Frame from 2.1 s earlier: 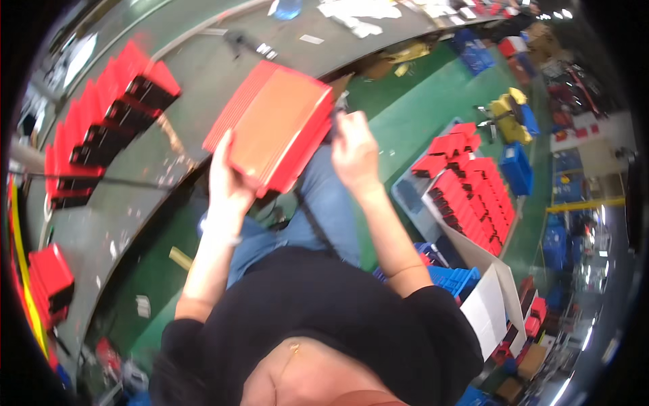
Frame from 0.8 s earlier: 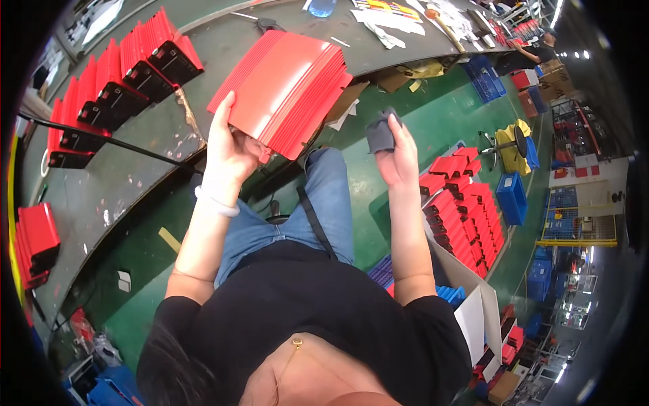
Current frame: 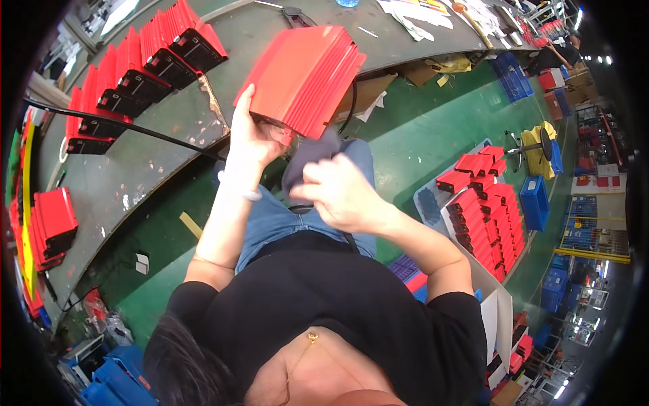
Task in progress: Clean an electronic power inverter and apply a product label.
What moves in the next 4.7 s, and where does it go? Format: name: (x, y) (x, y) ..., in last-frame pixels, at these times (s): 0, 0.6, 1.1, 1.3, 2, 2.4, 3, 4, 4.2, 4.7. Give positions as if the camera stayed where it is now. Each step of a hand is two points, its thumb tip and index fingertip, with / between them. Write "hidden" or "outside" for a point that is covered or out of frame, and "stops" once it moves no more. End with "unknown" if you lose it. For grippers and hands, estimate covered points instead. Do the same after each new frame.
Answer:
red power inverter: (301, 81) (304, 83) (305, 83) (303, 83) (307, 91) (284, 124) (272, 120) (275, 91) stops
dark grey cleaning cloth: (309, 162) (381, 51) (353, 58) (354, 60) (422, 79) (383, 75) (341, 74) hidden hidden hidden
black air blow gun with metal nozzle: (297, 16) (297, 16) (297, 16) (297, 16) (297, 16) (297, 16) (370, 20) (382, 170) (377, 168) (371, 160)
left hand: (252, 83)/(278, 85) (252, 90)/(283, 90) (255, 90)/(286, 88) (254, 88)/(285, 87) (250, 95)/(278, 91) (234, 132)/(252, 123) (219, 129)/(240, 118) (220, 96)/(245, 92) stops
right hand: (316, 198)/(297, 193) (385, 40)/(382, 34) (366, 64)/(363, 53) (363, 76)/(354, 63) (478, 52)/(466, 54) (315, 21)/(324, 19) (355, 42)/(353, 30) (390, 189)/(401, 181) (386, 191)/(396, 181) (382, 182)/(393, 172)

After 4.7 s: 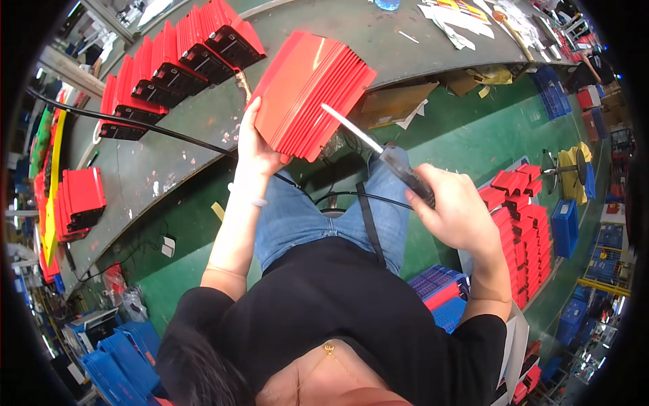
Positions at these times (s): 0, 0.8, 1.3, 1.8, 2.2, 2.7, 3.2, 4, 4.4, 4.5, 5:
black air blow gun with metal nozzle: (403, 171) (393, 194) (440, 158) (430, 165) (438, 145) (428, 161) (412, 211) (413, 182) (410, 193) stops
left hand: (258, 96)/(281, 94) (257, 97)/(282, 95) (253, 99)/(278, 94) (252, 101)/(279, 97) (255, 99)/(279, 95) (254, 102)/(277, 96) (262, 94)/(282, 91) (268, 89)/(285, 90) (270, 87)/(288, 87) (270, 89)/(287, 87) (280, 97)/(276, 85)
right hand: (414, 193)/(425, 184) (410, 214)/(416, 202) (445, 175)/(458, 171) (435, 184)/(446, 177) (438, 170)/(447, 163) (433, 182)/(438, 174) (425, 219)/(427, 211) (421, 202)/(426, 191) (418, 209)/(425, 197) (417, 213)/(422, 200) (416, 215)/(419, 200)

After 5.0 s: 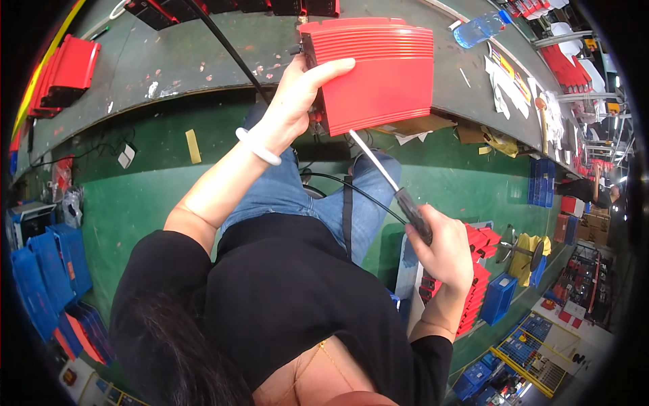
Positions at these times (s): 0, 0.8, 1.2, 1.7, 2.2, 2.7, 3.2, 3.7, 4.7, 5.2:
red power inverter: (369, 75) (357, 81) (353, 45) (344, 50) (347, 49) (334, 45) (336, 45) (339, 47) (350, 46) (336, 44)
dark grey cleaning cloth: hidden (462, 158) (427, 124) (378, 87) (343, 82) (339, 78) (353, 82) (364, 76) (348, 82) (345, 67)
black air blow gun with metal nozzle: (412, 212) (468, 86) (434, 38) (437, 42) stops
left hand: (351, 63)/(342, 49) (318, 64)/(325, 61) (320, 32)/(324, 36) (323, 37)/(324, 37) (312, 42)/(328, 46) (301, 33)/(318, 41) (302, 31)/(320, 42) (305, 33)/(322, 43) (316, 36)/(333, 44) (301, 32)/(319, 42)
right hand: (408, 232)/(417, 220) (457, 103)/(448, 109) (444, 34)/(450, 48) (395, 72)/(394, 62) (344, 93)/(348, 84) (336, 97)/(335, 83) (320, 103)/(323, 92) (344, 84)/(350, 76) (338, 95)/(341, 86) (339, 81)/(343, 71)

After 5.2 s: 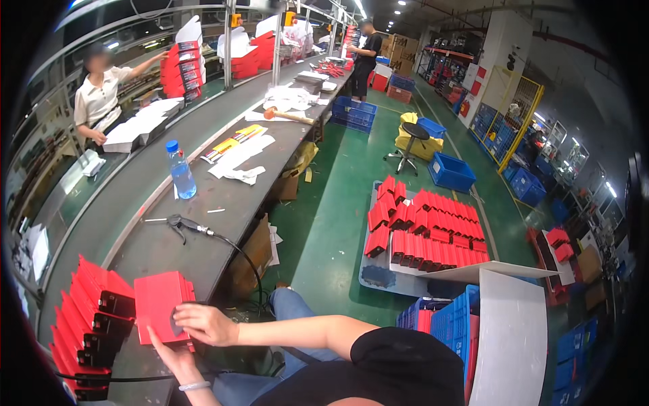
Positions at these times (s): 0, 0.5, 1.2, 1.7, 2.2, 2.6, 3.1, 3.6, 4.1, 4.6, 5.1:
dark grey cleaning cloth: (178, 321) (182, 340) (183, 336) (188, 336) (189, 340) (186, 339) stops
right hand: (187, 330)/(181, 324) (192, 342)/(186, 337) (195, 348)/(191, 342) (196, 337)/(193, 336) (197, 340)/(195, 338) (194, 339)/(192, 338) stops

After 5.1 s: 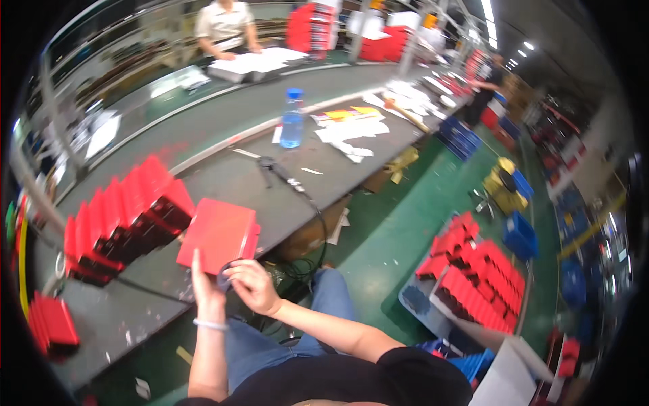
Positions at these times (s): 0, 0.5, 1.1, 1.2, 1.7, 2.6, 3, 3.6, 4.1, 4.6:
dark grey cleaning cloth: (225, 276) (228, 272) (221, 274) (223, 272) (225, 281) (206, 245) (199, 246) (207, 269) (195, 241) (257, 230)
left hand: (195, 249)/(211, 244) (193, 245)/(210, 241) (189, 248)/(208, 244) (189, 246)/(208, 243) (190, 254)/(208, 250) (190, 256)/(210, 244) (180, 268)/(208, 245) (181, 264)/(208, 247) (193, 253)/(214, 247) (208, 245)/(213, 241)
right hand: (234, 280)/(233, 277) (233, 277)/(232, 273) (226, 280)/(225, 275) (227, 278)/(225, 273) (228, 286)/(226, 280) (219, 262)/(209, 238) (210, 262)/(198, 233) (228, 291)/(209, 272) (215, 261)/(203, 235) (271, 243)/(264, 230)

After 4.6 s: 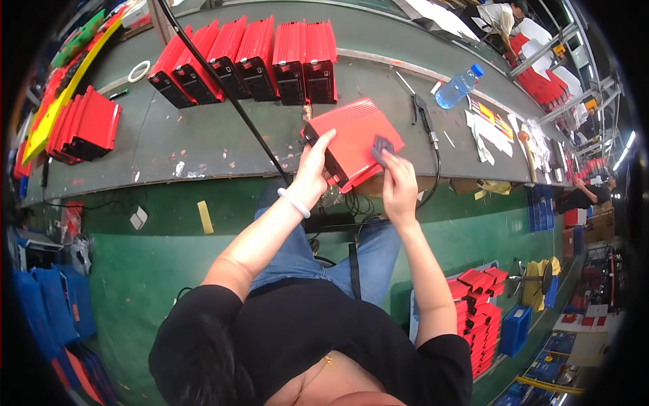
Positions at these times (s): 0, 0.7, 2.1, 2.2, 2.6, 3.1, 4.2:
red power inverter: (353, 142) (408, 182) (377, 228) (377, 226) (377, 207) (376, 220) (380, 202)
dark grey cleaning cloth: (382, 150) hidden (369, 163) (361, 155) (448, 222) (430, 189) (343, 220)
left hand: (331, 131)/(331, 131) (352, 174)/(377, 184) (331, 189)/(353, 194) (332, 187)/(356, 192) (318, 180)/(346, 182) (327, 192)/(349, 200) (327, 179)/(352, 183)
right hand: (387, 169)/(389, 154) (461, 214)/(444, 189) (378, 177)/(376, 169) (371, 171)/(368, 164) (460, 211)/(462, 206) (425, 182)/(426, 178) (368, 225)/(361, 210)

